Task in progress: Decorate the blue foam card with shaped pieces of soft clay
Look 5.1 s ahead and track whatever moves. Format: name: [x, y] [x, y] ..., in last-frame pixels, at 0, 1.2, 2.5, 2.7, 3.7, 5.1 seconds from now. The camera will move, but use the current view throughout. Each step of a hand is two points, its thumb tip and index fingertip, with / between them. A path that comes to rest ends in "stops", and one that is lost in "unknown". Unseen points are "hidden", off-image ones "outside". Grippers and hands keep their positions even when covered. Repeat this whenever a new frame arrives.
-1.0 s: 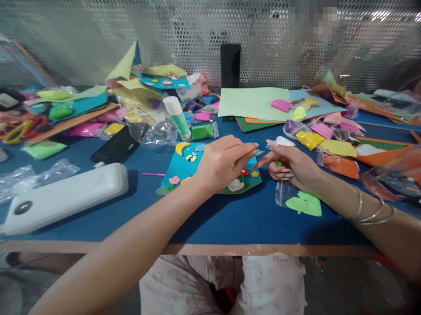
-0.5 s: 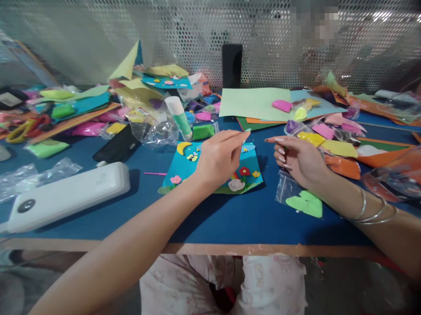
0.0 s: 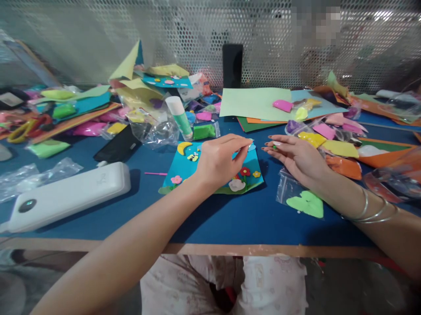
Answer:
small green clay lump: [275, 148] hidden [291, 162] [290, 161] [287, 167] hidden
left hand: [247, 144]/[253, 142] [252, 151]/[255, 149] [255, 153]/[260, 147] [257, 155]/[256, 152] [261, 158]/[260, 155] [266, 161]/[271, 153]
right hand: [275, 144]/[273, 138] [279, 159]/[271, 133] [287, 128]/[268, 145] [283, 133]/[269, 148] [276, 146]/[270, 161] [278, 168]/[264, 161]

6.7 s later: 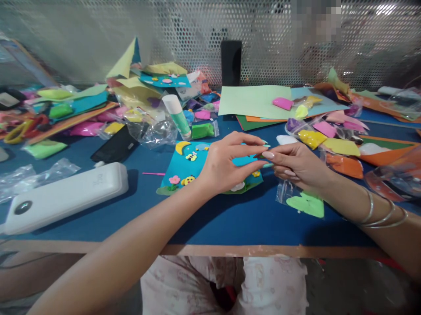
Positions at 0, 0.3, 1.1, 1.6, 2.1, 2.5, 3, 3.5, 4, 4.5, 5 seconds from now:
left hand: [267, 161]/[269, 150] [266, 158]/[267, 153] [263, 158]/[268, 154] [263, 158]/[267, 153] [263, 155]/[265, 152] [266, 158]/[260, 162] [264, 156]/[265, 154] [264, 158]/[266, 156] [269, 168]/[271, 159] [262, 164]/[269, 152] [266, 167]/[273, 156]
right hand: [264, 154]/[264, 163] [269, 147]/[269, 160] [268, 152]/[281, 164] [268, 152]/[282, 164] [268, 151]/[275, 163] [273, 140]/[270, 158] [273, 143]/[267, 160] [269, 148]/[269, 164] [262, 162]/[264, 171] [263, 160]/[259, 160] [263, 162]/[261, 165]

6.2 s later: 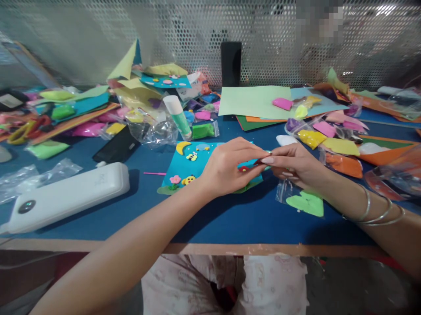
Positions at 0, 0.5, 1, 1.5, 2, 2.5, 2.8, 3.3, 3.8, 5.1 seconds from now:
left hand: [266, 165]/[270, 157] [268, 166]/[272, 158] [269, 168]/[271, 154] [268, 170]/[270, 146] [267, 167]/[271, 158] stops
right hand: [263, 161]/[268, 169] [262, 161]/[268, 171] [263, 161]/[270, 170] [262, 156]/[263, 163] [261, 164]/[264, 168] [260, 161]/[264, 168] [260, 162]/[269, 171] [266, 158]/[276, 171] [261, 162]/[267, 171] [261, 163]/[269, 170]

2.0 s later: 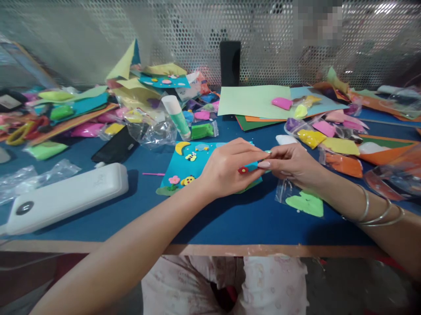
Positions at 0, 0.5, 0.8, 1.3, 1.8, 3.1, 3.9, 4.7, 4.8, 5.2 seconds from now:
right hand: [260, 164]/[264, 168] [259, 161]/[263, 168] [259, 162]/[268, 171] [265, 158]/[275, 171] [260, 162]/[266, 171] [260, 163]/[268, 170] [262, 162]/[265, 168] [260, 162]/[262, 167] [260, 162]/[263, 167] [260, 159]/[266, 166]

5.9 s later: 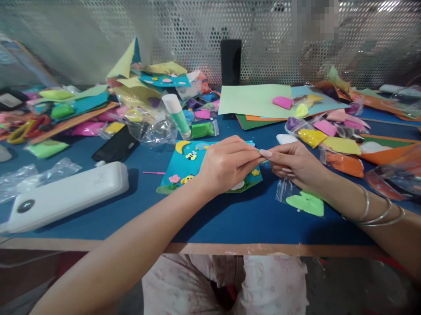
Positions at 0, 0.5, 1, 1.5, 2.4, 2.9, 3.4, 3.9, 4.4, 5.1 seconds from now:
left hand: [268, 163]/[263, 157] [265, 159]/[266, 156] [264, 159]/[268, 155] [262, 153]/[260, 156] [266, 160]/[268, 156] stops
right hand: [263, 153]/[265, 163] [264, 154]/[261, 161] [267, 150]/[275, 165] [266, 146]/[265, 162] [260, 161]/[259, 166] [263, 157]/[265, 166] [261, 159]/[264, 167] [262, 157]/[263, 164] stops

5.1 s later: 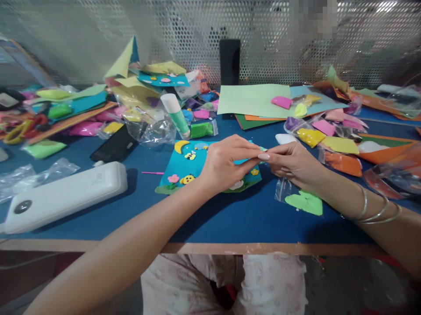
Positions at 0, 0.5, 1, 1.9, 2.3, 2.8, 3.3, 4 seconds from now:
left hand: [265, 159]/[268, 155] [265, 161]/[268, 154] [264, 159]/[267, 153] [261, 154]/[263, 150] [256, 147]/[258, 147] [257, 149]/[261, 147] stops
right hand: [260, 158]/[260, 163] [259, 158]/[259, 163] [262, 157]/[263, 162] [267, 144]/[267, 155] [260, 164]/[255, 154] [258, 190]/[251, 160] [257, 190]/[252, 164] [258, 184]/[252, 163]

